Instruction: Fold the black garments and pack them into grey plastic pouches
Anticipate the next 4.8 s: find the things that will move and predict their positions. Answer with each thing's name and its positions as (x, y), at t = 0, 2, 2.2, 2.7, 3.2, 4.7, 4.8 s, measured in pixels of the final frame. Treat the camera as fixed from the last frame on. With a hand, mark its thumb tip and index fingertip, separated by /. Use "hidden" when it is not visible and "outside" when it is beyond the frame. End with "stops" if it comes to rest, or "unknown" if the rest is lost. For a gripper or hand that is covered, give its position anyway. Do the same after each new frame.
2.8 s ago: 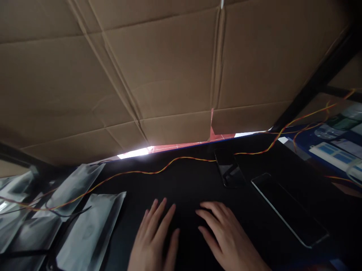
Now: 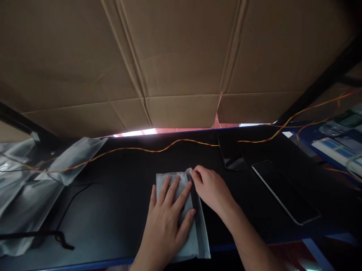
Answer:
grey translucent plastic pouch: (181, 215) (67, 216) stops
black garment: hidden (197, 199) (190, 205) (190, 207) (186, 217) stops
left hand: (187, 207)/(192, 183) (98, 230)/(110, 215) (150, 231)/(158, 216) (166, 224)/(173, 208) (133, 229)/(148, 218) (164, 248)/(170, 202) (166, 251)/(169, 199)
right hand: (194, 170)/(192, 178) (195, 206)/(194, 185) (198, 196)/(192, 183) (216, 200)/(215, 185) (229, 201)/(220, 189) (201, 215)/(196, 184) (200, 213)/(197, 182)

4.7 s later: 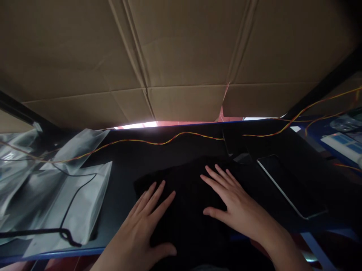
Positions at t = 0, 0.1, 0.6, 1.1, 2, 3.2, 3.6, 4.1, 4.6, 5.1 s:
black garment: (188, 209) (187, 209) (185, 207) (185, 206) (186, 200) (183, 201) (188, 195) (195, 197) (183, 196) (172, 199)
left hand: (167, 238)/(173, 194) (169, 240)/(172, 192) (172, 194)/(169, 166) (177, 242)/(172, 191) (151, 170)/(158, 157) (139, 207)/(146, 186) (174, 199)/(178, 177) (155, 205)/(161, 182) (152, 212)/(161, 189) (145, 215)/(154, 211)
right hand: (204, 208)/(200, 177) (203, 205)/(201, 175) (196, 187)/(201, 161) (192, 223)/(196, 178) (211, 158)/(206, 151) (213, 190)/(206, 184) (191, 194)/(182, 179) (241, 178)/(247, 172) (212, 181)/(208, 180) (195, 199)/(184, 183)

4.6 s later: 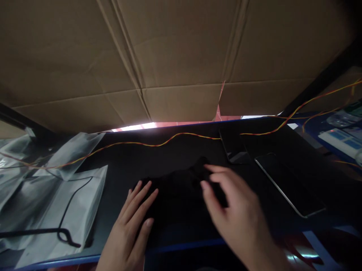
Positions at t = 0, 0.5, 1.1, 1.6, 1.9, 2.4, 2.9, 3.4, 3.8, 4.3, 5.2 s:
grey translucent plastic pouch: (68, 212) (68, 212) (68, 212) (68, 212) (68, 212) (68, 212) (68, 212) (68, 212) (68, 212) (68, 212) (155, 197)
black garment: (178, 199) (168, 202) (177, 198) (185, 198) (184, 199) (180, 195) (182, 195) (182, 198) (185, 197) (180, 199) (199, 212)
left hand: (148, 217)/(157, 193) (140, 220)/(149, 216) (146, 204)/(162, 192) (152, 203)/(160, 186) (155, 206)/(161, 186) (156, 210)/(165, 201) (180, 199)/(182, 175) (179, 201)/(183, 177) (175, 199)/(178, 174) (148, 195)/(145, 172) (167, 210)/(174, 196)
right hand: (207, 183)/(203, 183) (191, 201)/(180, 186) (193, 199)/(186, 180) (217, 182)/(220, 173) (214, 184)/(218, 187) (186, 203)/(171, 197) (190, 212)/(171, 192) (179, 200)/(181, 172) (189, 199)/(186, 172) (193, 209)/(181, 186) (217, 225)/(202, 197)

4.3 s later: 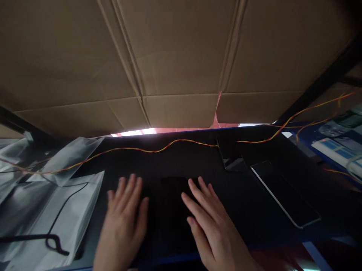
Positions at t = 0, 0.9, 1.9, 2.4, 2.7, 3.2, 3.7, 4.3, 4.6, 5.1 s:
grey translucent plastic pouch: (63, 220) (150, 204) (153, 220) (154, 223) (155, 223) (157, 228) (162, 231) (162, 223) (163, 223) (169, 225)
black garment: (176, 207) (194, 220) (187, 222) (184, 232) hidden hidden hidden hidden hidden hidden
left hand: (144, 202)/(142, 178) (162, 218)/(170, 203) (170, 213)/(175, 188) (177, 233)/(179, 195) (181, 238)/(182, 194) (171, 233)/(169, 192) (180, 268)/(170, 194) (177, 266)/(171, 198) (179, 266)/(172, 194) (182, 261)/(174, 192)
right hand: (189, 217)/(178, 193) (213, 234)/(198, 205) (179, 252)/(169, 215) (178, 239)/(166, 231) (170, 246)/(160, 221) (172, 251)/(159, 226) (157, 246)/(145, 211) (170, 248)/(158, 211) (177, 238)/(164, 209) (191, 214)/(184, 194)

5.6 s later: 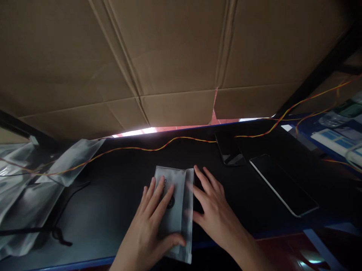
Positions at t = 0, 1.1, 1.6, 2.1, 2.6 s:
grey translucent plastic pouch: (171, 213) (168, 224) (162, 203) (89, 205) (89, 205)
right hand: (192, 208)/(185, 184) (212, 189)/(209, 197) (209, 198)/(200, 185) (212, 194)/(204, 185) (212, 196)/(203, 187)

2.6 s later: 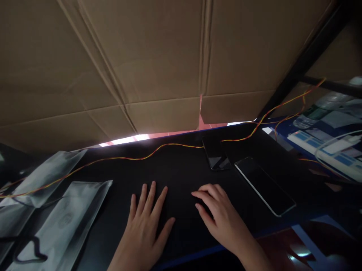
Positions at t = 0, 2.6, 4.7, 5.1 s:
grey translucent plastic pouch: (69, 224) (152, 222) hidden (47, 239)
left hand: (168, 216)/(168, 190) (158, 237)/(154, 207) unknown
right hand: (200, 204)/(191, 195) (186, 209)/(184, 187) (206, 204)/(198, 190) (176, 207)/(177, 192)

